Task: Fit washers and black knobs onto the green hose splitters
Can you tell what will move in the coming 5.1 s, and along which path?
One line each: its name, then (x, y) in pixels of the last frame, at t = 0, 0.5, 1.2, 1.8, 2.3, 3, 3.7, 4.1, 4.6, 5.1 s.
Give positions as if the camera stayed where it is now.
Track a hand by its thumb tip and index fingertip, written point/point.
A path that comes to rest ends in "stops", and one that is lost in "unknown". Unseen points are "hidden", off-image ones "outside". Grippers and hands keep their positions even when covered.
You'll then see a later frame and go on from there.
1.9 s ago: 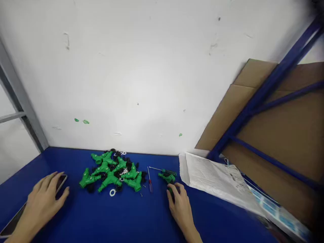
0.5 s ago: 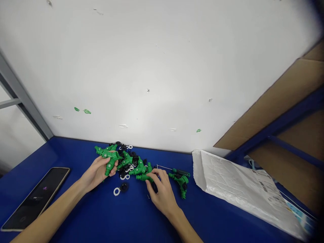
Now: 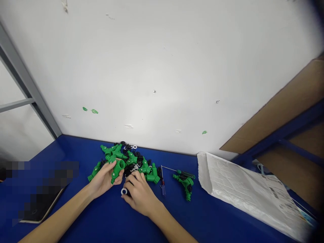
green hose splitter: (118, 168) (124, 177) (127, 182) (126, 184) (126, 186) (127, 190) (127, 188) (127, 186) (113, 171) (113, 170)
large white washer: (124, 192) (136, 176) (133, 176) (133, 179) (131, 181) hidden hidden hidden (115, 169) (115, 168)
left hand: (118, 161)/(122, 162) (125, 168)/(129, 173) (130, 171)/(130, 181) (130, 174)/(129, 185) (129, 173)/(127, 194) (132, 179)/(129, 191) (135, 186)/(132, 190) (133, 186)/(132, 188) (114, 162)/(119, 166) (116, 160)/(120, 166)
right hand: (122, 193)/(124, 190) (137, 179)/(137, 180) (136, 184)/(129, 180) (136, 186)/(129, 183) (135, 189)/(128, 184) (130, 188)/(126, 179) (132, 193)/(128, 181) (130, 191)/(126, 180) (139, 184)/(134, 178) (133, 186)/(129, 182)

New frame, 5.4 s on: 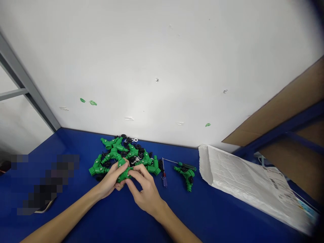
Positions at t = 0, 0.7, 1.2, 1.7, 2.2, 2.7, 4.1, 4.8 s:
green hose splitter: (124, 172) (126, 174) (120, 167) (120, 168) (119, 169) (122, 173) (124, 173) (120, 162)
large white washer: (122, 166) (135, 179) (144, 176) (144, 177) stops
small white washer: hidden hidden (133, 168) (132, 169) (130, 169) (128, 170) (130, 175) (130, 173)
left hand: (129, 161)/(128, 167) (131, 163)/(129, 168) (125, 156)/(122, 163) (124, 156)/(124, 163) (123, 155)/(125, 164) (127, 160)/(126, 172) (130, 161)/(126, 169) (128, 163)/(122, 168)
right hand: (128, 180)/(123, 177) (129, 181)/(131, 185) (146, 175)/(144, 180) (134, 168)/(134, 171) (136, 172)/(135, 173) (130, 173)/(125, 171) (131, 177)/(131, 178) (130, 177)/(130, 178)

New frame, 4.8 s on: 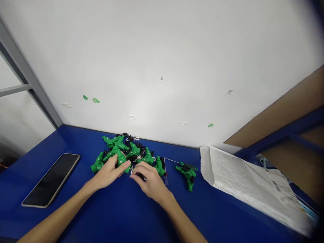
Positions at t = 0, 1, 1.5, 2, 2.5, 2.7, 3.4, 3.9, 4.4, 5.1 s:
green hose splitter: (122, 160) (120, 159) (122, 163) (126, 164) (140, 146) (142, 147) (134, 167) (134, 171) (135, 173) (136, 173)
large white washer: (147, 177) (147, 177) (146, 179) (144, 166) (149, 141) (151, 143) (142, 163) (143, 171) hidden hidden
small white washer: (132, 171) (136, 195) (133, 181) stops
left hand: (130, 161)/(124, 166) (129, 161)/(124, 164) (127, 154)/(123, 159) (129, 151)/(130, 162) (144, 133)/(145, 149) (146, 134)/(146, 152) (139, 154)/(136, 170) (139, 158)/(138, 166) (143, 161)/(140, 167) (143, 162)/(141, 168)
right hand: (132, 175)/(132, 176) (135, 201)/(132, 192) (146, 182)/(141, 177) (144, 167)/(143, 164) (150, 146)/(146, 147) (149, 150)/(147, 147) (140, 171)/(136, 168) (141, 168)/(140, 169) (141, 174)/(144, 174) (139, 175)/(145, 175)

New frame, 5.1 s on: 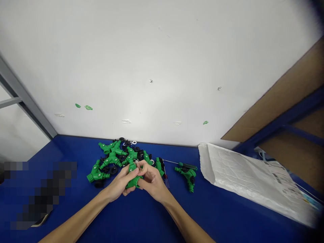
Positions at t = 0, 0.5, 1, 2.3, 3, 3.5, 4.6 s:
green hose splitter: (133, 179) (133, 179) (132, 179) (105, 154) (126, 169) (128, 168) (129, 169)
black threaded knob: hidden hidden hidden hidden (133, 166) (135, 167) (139, 170)
left hand: (140, 167)/(139, 173) (140, 167)/(138, 172) (140, 164)/(138, 173) (105, 142)/(111, 148) (131, 155)/(130, 167) (133, 157)/(130, 167) (138, 162)/(135, 174)
right hand: (135, 180)/(142, 180) (136, 185)/(141, 181) (138, 179)/(141, 180) (116, 176)/(115, 179) (135, 170)/(129, 158) (137, 172)/(132, 161) (138, 174)/(136, 155)

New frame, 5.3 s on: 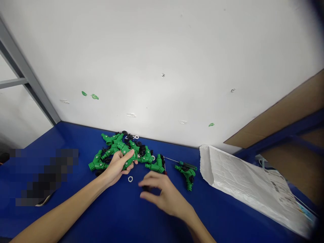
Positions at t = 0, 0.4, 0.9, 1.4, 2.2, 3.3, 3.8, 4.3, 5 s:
right hand: (141, 195)/(137, 188) (135, 157)/(136, 155) (134, 155)/(133, 155) (135, 156)/(134, 149) (136, 157)/(130, 159) (140, 160)/(130, 151) (141, 152)/(136, 142) (139, 159)/(134, 151) (136, 162)/(132, 153)

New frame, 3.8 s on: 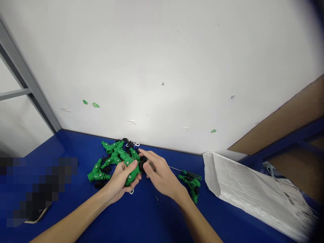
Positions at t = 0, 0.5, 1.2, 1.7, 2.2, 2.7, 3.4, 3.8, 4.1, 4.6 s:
green hose splitter: (132, 172) (132, 172) (130, 171) (129, 169) (128, 169) (133, 174) (123, 164) (125, 168) (126, 170) (127, 174)
small white washer: (131, 192) (131, 192) (131, 192) (131, 192) (131, 192) (131, 192) (131, 191) (143, 172) (133, 165) (133, 171)
black threaded knob: (142, 164) (141, 164) (139, 166) (137, 164) (137, 165) (141, 167) (128, 158) (131, 164) (131, 166) (133, 170)
left hand: (138, 159)/(137, 171) (137, 160)/(137, 173) (136, 159)/(135, 172) (135, 157)/(132, 170) (137, 161)/(133, 171) (141, 164)/(134, 174) (127, 152)/(124, 163) (129, 156)/(128, 169) (131, 158)/(132, 169) (132, 160)/(132, 172)
right hand: (141, 162)/(136, 151) (139, 170)/(134, 160) (137, 173)/(132, 163) (138, 168)/(135, 163) (137, 166)/(139, 172) (141, 167)/(144, 177) (132, 196)/(129, 191) (142, 175)/(138, 170) (135, 167)/(129, 166) (132, 168)/(130, 164)

